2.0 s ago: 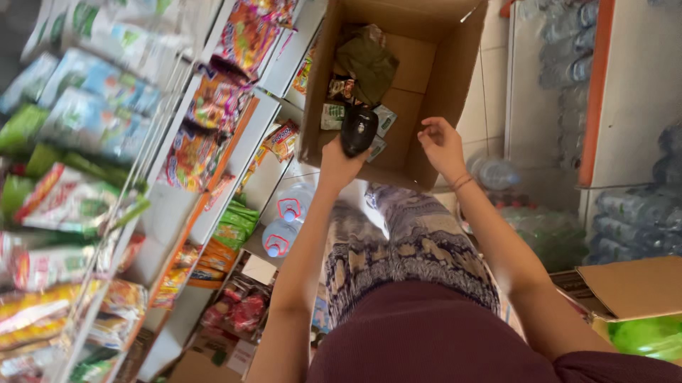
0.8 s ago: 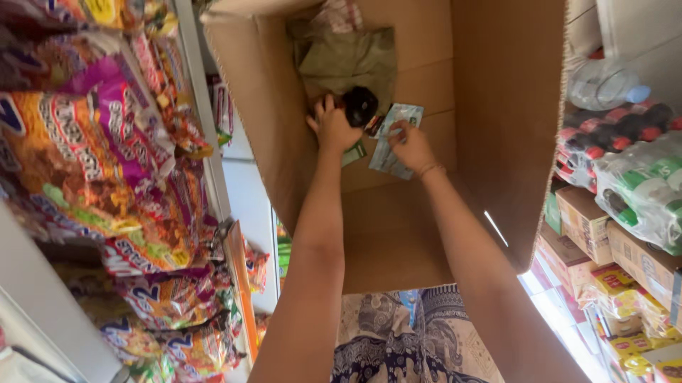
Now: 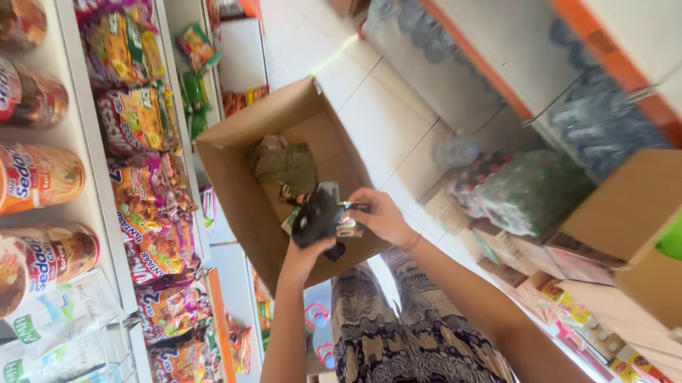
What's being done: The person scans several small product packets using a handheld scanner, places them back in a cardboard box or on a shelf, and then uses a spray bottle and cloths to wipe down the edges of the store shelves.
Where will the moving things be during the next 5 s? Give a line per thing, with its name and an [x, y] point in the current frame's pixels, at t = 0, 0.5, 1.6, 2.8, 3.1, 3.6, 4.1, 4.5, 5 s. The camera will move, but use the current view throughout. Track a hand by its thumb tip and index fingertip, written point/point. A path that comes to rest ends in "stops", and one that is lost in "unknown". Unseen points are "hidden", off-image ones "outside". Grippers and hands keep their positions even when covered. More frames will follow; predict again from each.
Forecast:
black handheld barcode scanner: [315, 219] [427, 247] [443, 260] [444, 263] [444, 267] [365, 333] outside outside outside
black Fresco coffee sachet: [343, 213] [451, 203] [490, 223] [482, 186] [468, 195] [362, 304] outside outside outside
left hand: [333, 243]/[326, 220] [428, 269]/[425, 243] [468, 290]/[451, 255] [463, 282]/[445, 267] [464, 291]/[444, 269] [405, 356]/[379, 317] outside outside outside
right hand: [348, 215]/[347, 208] [452, 211]/[459, 182] [494, 219]/[474, 211] [499, 161]/[464, 168] [483, 167]/[451, 172] [385, 302]/[354, 267] outside outside outside

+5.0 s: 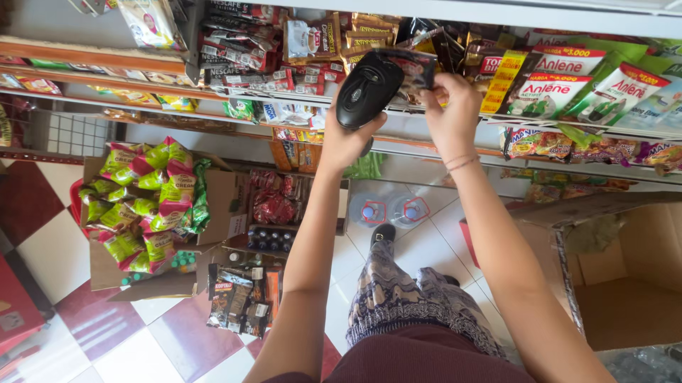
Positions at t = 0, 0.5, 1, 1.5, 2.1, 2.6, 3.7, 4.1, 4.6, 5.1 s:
black handheld barcode scanner: [368, 90] [381, 85] [408, 116] [608, 249] [589, 235] [540, 225] [669, 317] outside outside outside
black Fresco coffee sachet: [410, 74] [403, 70] [382, 74] stops
left hand: [384, 117]/[367, 79] [390, 111]/[368, 75] [422, 133]/[413, 114] [607, 271]/[602, 257] [586, 248]/[572, 242] [542, 240]/[535, 234] [652, 319]/[681, 305] outside outside outside
right hand: [425, 91]/[429, 82] [410, 100]/[415, 99] [458, 147]/[469, 128] [602, 285]/[608, 275] [597, 280]/[597, 280] [535, 257]/[530, 255] [648, 304]/[639, 295] outside outside outside

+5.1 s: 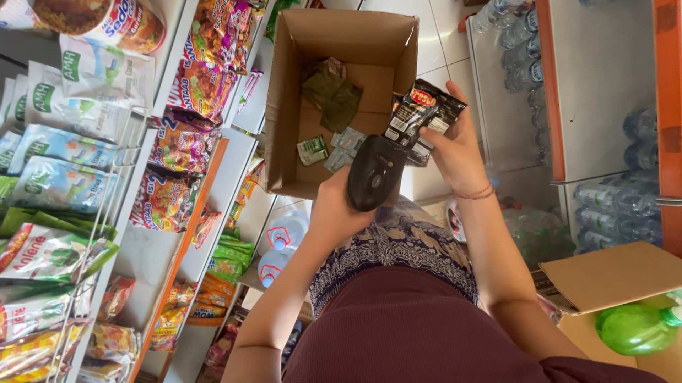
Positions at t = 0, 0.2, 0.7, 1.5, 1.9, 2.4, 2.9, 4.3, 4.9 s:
black handheld barcode scanner: [375, 172] [374, 176] [364, 177] [280, 323] [233, 378] outside [104, 381] outside outside
black Fresco coffee sachet: [424, 115] [423, 116] [406, 120] [265, 248] [208, 325] [180, 328] [117, 317] outside [3, 380]
black Fresco coffee sachet: [410, 144] [409, 146] [398, 150] hidden hidden [180, 310] [123, 313] [139, 368] outside
left hand: [376, 201]/[368, 174] [377, 201]/[369, 177] [369, 201]/[359, 179] [299, 345]/[271, 313] outside/[222, 362] outside/[161, 374] outside/[91, 369] outside outside
right hand: [422, 134]/[446, 82] [420, 134]/[442, 83] [403, 139]/[416, 96] [286, 260]/[271, 249] [239, 374]/[221, 359] [190, 308]/[168, 304] [136, 332]/[116, 320] [134, 363]/[127, 365] outside

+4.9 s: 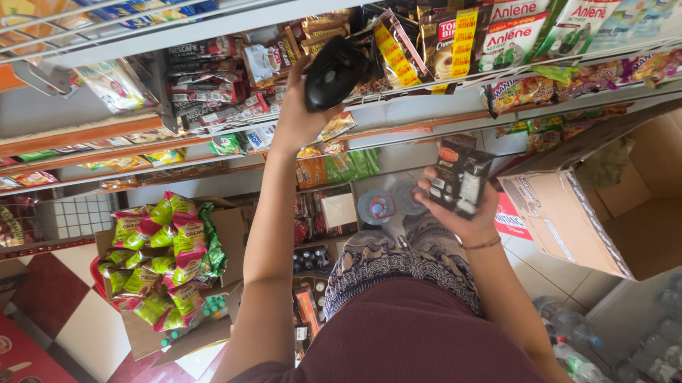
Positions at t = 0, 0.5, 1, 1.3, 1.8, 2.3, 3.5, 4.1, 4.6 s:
black handheld barcode scanner: [335, 73] [356, 163] [417, 217] [434, 227] [391, 215] [389, 216] [332, 104] [336, 105] [340, 104]
black Fresco coffee sachet: [360, 51] [337, 70] stops
black Fresco coffee sachet: [460, 178] [439, 161] [465, 174] [448, 167] [443, 166] [426, 165] [393, 65] [384, 61] [386, 65]
left hand: [341, 112]/[337, 78] [368, 182]/[361, 173] [424, 245]/[419, 188] [429, 255]/[440, 209] [403, 241]/[398, 220] [397, 240]/[390, 208] [346, 128]/[316, 82] [350, 127]/[336, 92] [352, 126]/[344, 100]
right hand: [485, 175]/[444, 152] [457, 161]/[446, 147] [465, 168]/[444, 153] [487, 178]/[442, 162] [449, 182]/[442, 163] [410, 193]/[423, 166] [399, 72]/[404, 64] [377, 84]/[404, 52] [379, 75]/[407, 55]

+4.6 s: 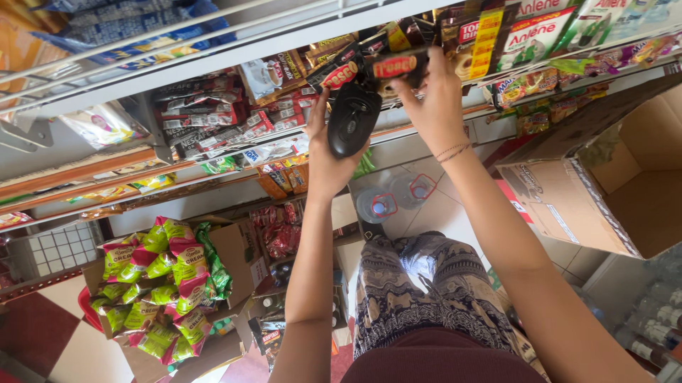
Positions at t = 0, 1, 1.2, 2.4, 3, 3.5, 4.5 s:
black handheld barcode scanner: [353, 119] [502, 173] [621, 183] [557, 177] [564, 174] [640, 185] [624, 293]
light blue AMH sachet: hidden hidden [572, 184] [572, 184] [573, 188] [676, 165] outside
left hand: [367, 141]/[357, 114] [515, 193]/[502, 184] [620, 202]/[615, 180] [555, 187]/[550, 178] [566, 184]/[555, 183] [621, 185]/[637, 173] [608, 311]/[608, 291]
right hand: [391, 84]/[420, 61] [552, 214]/[563, 195] [622, 214]/[632, 201] [543, 203]/[544, 205] [545, 203]/[544, 205] [649, 173]/[625, 172] outside

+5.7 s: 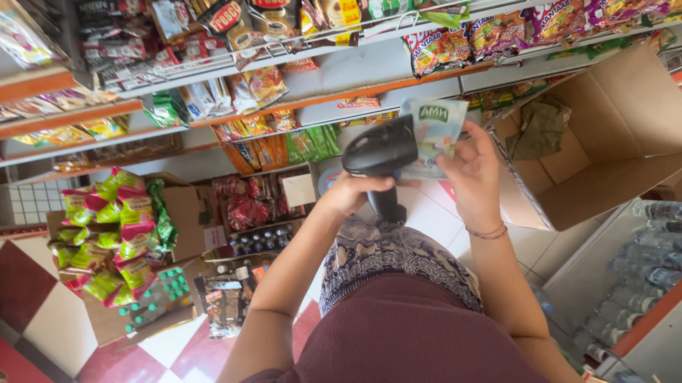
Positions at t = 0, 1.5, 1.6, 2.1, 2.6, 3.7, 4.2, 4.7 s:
black handheld barcode scanner: [379, 150] [445, 36] [449, 21] [450, 5] [451, 8] [450, 8] [539, 88] [523, 151]
light blue AMH sachet: [433, 136] [568, 11] outside outside outside outside outside hidden
left hand: [391, 184]/[402, 148] [464, 60]/[457, 48] [470, 45]/[462, 34] [473, 22]/[460, 9] [472, 27]/[461, 14] [465, 33]/[456, 21] [542, 105]/[541, 81] [517, 160]/[510, 156]
right hand: [440, 160]/[459, 125] [578, 22]/[579, 22] outside outside outside [574, 172]/[589, 164] [560, 181]/[572, 178] [521, 168]/[525, 168]

